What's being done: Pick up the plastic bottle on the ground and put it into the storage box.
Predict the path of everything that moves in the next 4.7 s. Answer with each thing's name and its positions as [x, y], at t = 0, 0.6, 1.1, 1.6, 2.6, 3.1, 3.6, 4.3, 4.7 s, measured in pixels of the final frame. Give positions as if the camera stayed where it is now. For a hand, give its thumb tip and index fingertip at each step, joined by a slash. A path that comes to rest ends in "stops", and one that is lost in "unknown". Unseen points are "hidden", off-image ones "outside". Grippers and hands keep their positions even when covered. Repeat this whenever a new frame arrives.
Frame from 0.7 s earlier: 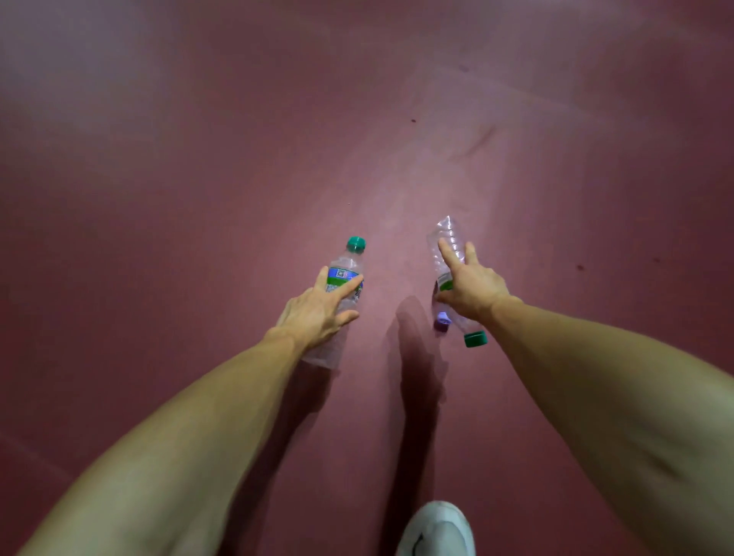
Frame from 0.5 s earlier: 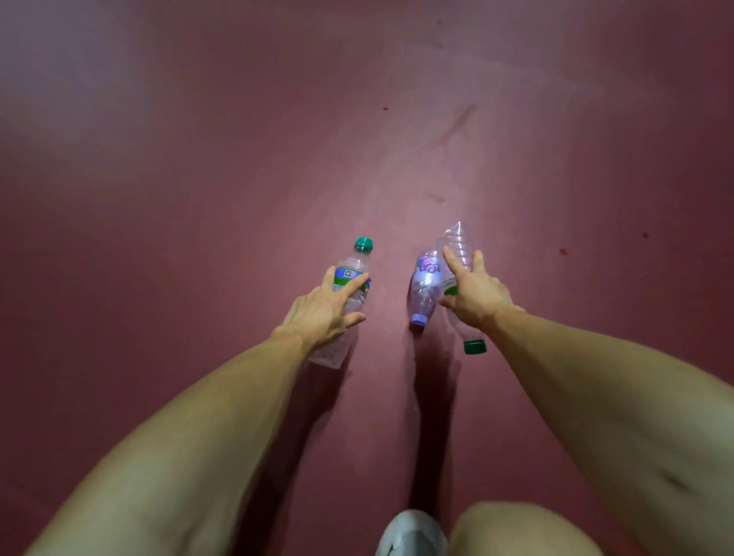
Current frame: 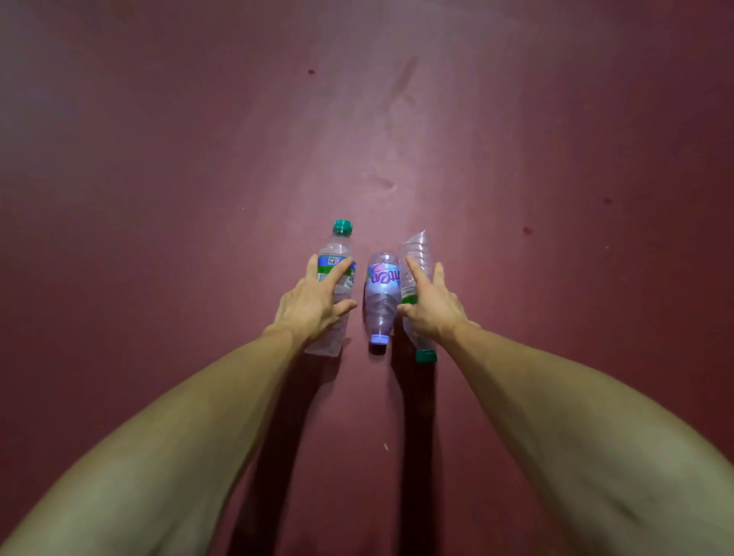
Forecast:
clear bottle with green cap and blue-green label: [333, 289] [317, 292] [286, 293] [290, 294] [366, 151] hidden hidden hidden hidden
clear ribbed bottle with dark green cap: [420, 296] [408, 295] [389, 285] [396, 291] [614, 169] hidden hidden hidden hidden
Ganten bottle with purple label and cap: [382, 297] [368, 302] [360, 304] [366, 304] [489, 229] hidden hidden hidden hidden
left hand: [353, 302]/[347, 259] [336, 306]/[333, 264] [302, 305]/[299, 266] [306, 306]/[304, 265] [387, 188]/[402, 118] unknown
right hand: [400, 306]/[410, 256] [358, 299]/[396, 260] [341, 308]/[367, 267] [347, 308]/[379, 270] [494, 188]/[558, 137] unknown

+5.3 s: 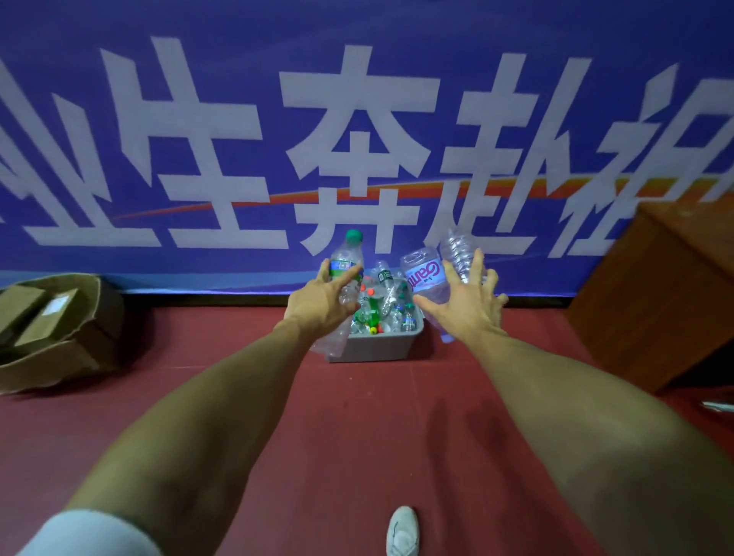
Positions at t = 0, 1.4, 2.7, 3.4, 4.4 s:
clear bottle with green cap and blue-green label: [341, 292] [391, 253] [379, 297] [381, 304] [380, 320]
clear ribbed bottle with dark green cap: [466, 279] [445, 253] [407, 306] stops
Ganten bottle with purple label and cap: [429, 289] [429, 257] [396, 306] stops
left hand: [361, 302]/[361, 261] [401, 255]/[394, 240] [387, 304]/[379, 284] [386, 309]/[380, 287] [385, 313]/[378, 300]
right hand: [414, 300]/[447, 263] [422, 255]/[434, 245] [391, 307]/[404, 296] [392, 308]/[409, 295] [394, 312]/[410, 298]

